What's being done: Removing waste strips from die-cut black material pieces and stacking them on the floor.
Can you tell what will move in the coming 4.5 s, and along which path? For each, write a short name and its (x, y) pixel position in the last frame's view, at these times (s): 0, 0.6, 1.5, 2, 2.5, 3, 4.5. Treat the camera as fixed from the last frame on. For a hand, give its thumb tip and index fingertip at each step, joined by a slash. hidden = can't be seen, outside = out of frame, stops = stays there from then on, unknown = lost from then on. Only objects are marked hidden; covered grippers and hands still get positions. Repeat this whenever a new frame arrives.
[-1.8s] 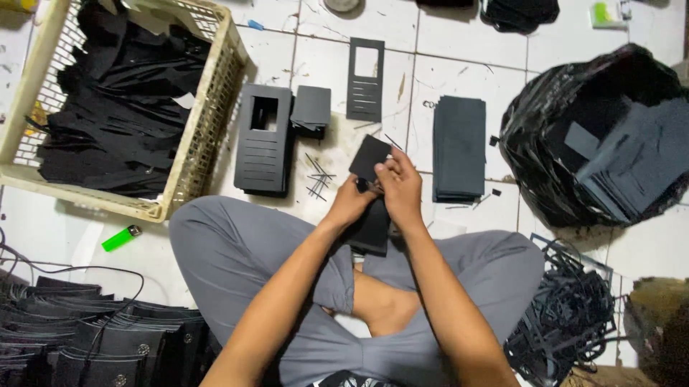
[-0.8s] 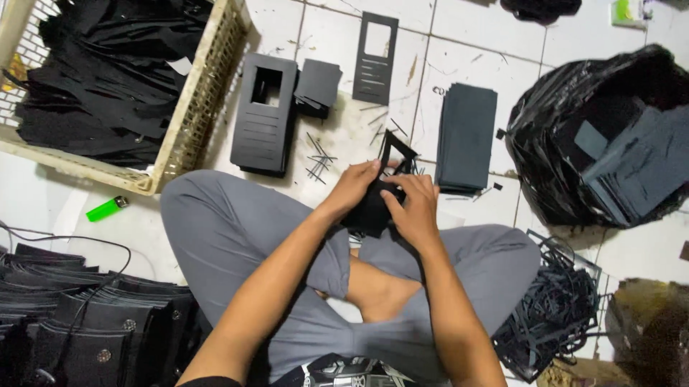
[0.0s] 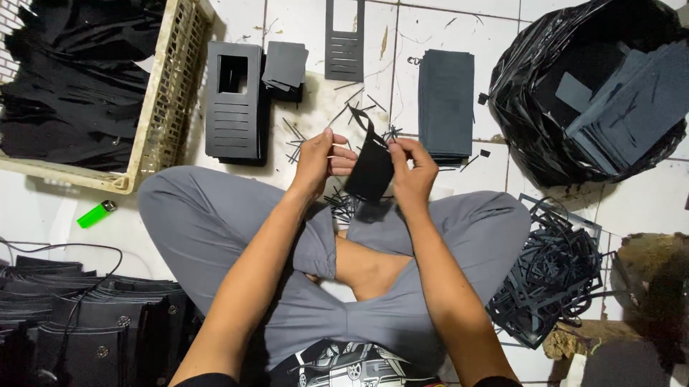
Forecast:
black slotted die-cut panel: (371, 163) (361, 154) (361, 151) (358, 157) (356, 158) (352, 154) (365, 152)
left hand: (325, 130)/(343, 142) (346, 142)/(352, 142) (369, 154)/(367, 151) (365, 157)/(361, 156) (357, 151)/(356, 154) (347, 143)/(347, 151) (361, 152)/(359, 160)
right hand: (392, 145)/(390, 144) (382, 157)/(387, 136) (369, 161)/(371, 160) (362, 168)/(365, 168) (357, 166)/(357, 164) (357, 159)/(369, 134) (365, 162)/(369, 166)

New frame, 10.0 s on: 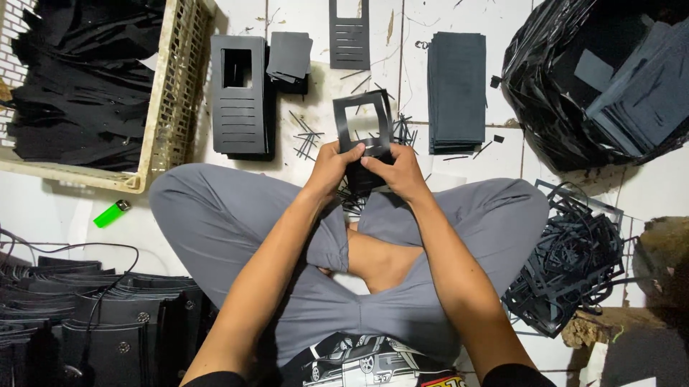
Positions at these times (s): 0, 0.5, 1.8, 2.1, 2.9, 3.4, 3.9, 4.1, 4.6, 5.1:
left hand: (366, 144)/(364, 153) (369, 146)/(367, 155) (358, 135)/(358, 135) (359, 137)/(356, 133) (363, 139)/(356, 132) (364, 141)/(358, 135) (359, 146)/(355, 139) (360, 142)/(358, 137) (367, 143)/(363, 133) (374, 146)/(366, 145)
right hand: (364, 162)/(368, 160) (366, 160)/(369, 160) (366, 148)/(388, 116) (370, 144)/(370, 145) (371, 151)/(376, 149) (359, 160)/(371, 166) (364, 161)/(374, 167) (365, 157)/(373, 165) (373, 152)/(378, 166) (368, 153)/(371, 158)

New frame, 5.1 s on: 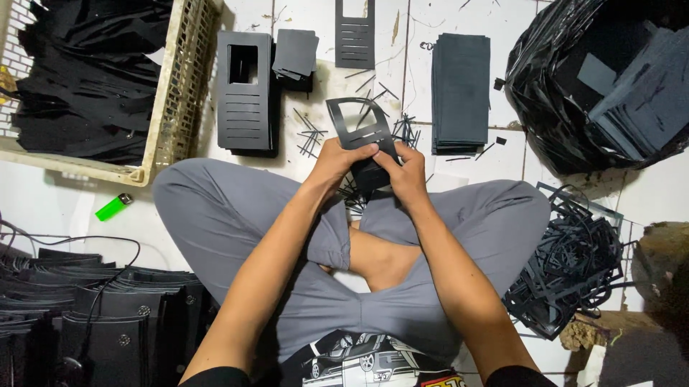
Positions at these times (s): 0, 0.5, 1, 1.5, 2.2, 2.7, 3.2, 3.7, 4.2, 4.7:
left hand: (381, 147)/(372, 145) (374, 146)/(368, 146) (376, 145)/(367, 146) (373, 147)/(364, 152) (368, 140)/(364, 148) (364, 138)/(360, 142) (369, 138)/(364, 142) (367, 149)/(369, 144) (368, 161)/(371, 147) (362, 137)/(366, 127)
right hand: (374, 153)/(377, 159) (375, 153)/(374, 156) (372, 153)/(375, 153) (369, 150)/(377, 158) (373, 155)/(372, 153) (367, 155)/(391, 121) (371, 146)/(374, 149) (375, 144)/(380, 144) (377, 150)/(376, 154) (405, 139)/(400, 147)

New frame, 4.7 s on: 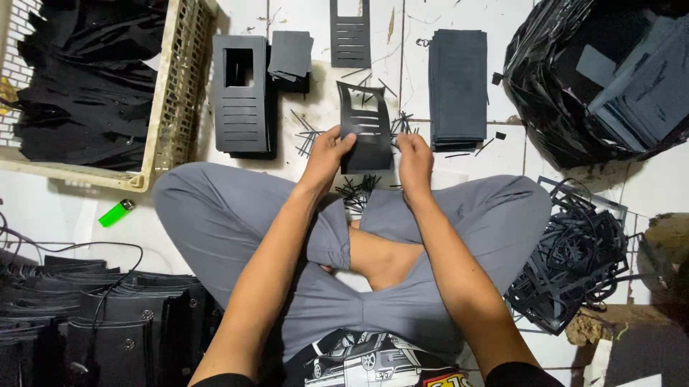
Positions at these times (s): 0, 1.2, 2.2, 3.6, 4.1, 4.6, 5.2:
black slotted die-cut panel: (365, 129) (360, 120) (344, 118) (355, 130) (352, 131) (350, 123) (343, 123)
left hand: (357, 136)/(360, 125) (363, 141)/(353, 123) (369, 140)/(360, 141) (370, 137)/(362, 131) (361, 135)/(364, 146) (364, 138)/(363, 145) (357, 130)/(357, 137)
right hand: (400, 136)/(396, 144) (375, 140)/(384, 141) (368, 153)/(367, 158) (372, 151)/(375, 149) (363, 157)/(366, 155) (370, 149)/(370, 147) (365, 149)/(406, 118)

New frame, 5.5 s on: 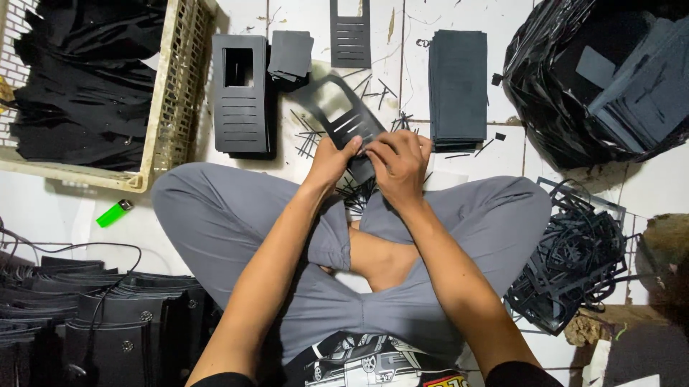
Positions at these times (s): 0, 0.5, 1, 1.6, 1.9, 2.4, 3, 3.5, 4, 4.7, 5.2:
black slotted die-cut panel: (348, 126) (343, 126) (347, 124) (345, 119) (342, 118) (344, 121) (342, 120) (340, 119) (341, 120) (369, 125) (382, 126)
left hand: (363, 137)/(361, 146) (358, 135)/(356, 140) (372, 151)/(360, 136) (366, 144)/(362, 141) (366, 145)/(358, 139) (362, 141)/(363, 150) (362, 143)/(358, 146) (364, 144)/(360, 144) (366, 142)/(360, 140) (365, 139)/(362, 127) (374, 151)/(365, 150)
right hand: (363, 147)/(366, 148) (398, 138)/(411, 128) (376, 152)/(376, 149) (371, 155)/(369, 152) (368, 155)/(369, 159) (366, 158)/(368, 162) (363, 158)/(370, 159) (364, 151)/(366, 148) (410, 133)/(409, 131) (394, 143)/(389, 141) (383, 151)/(379, 151)

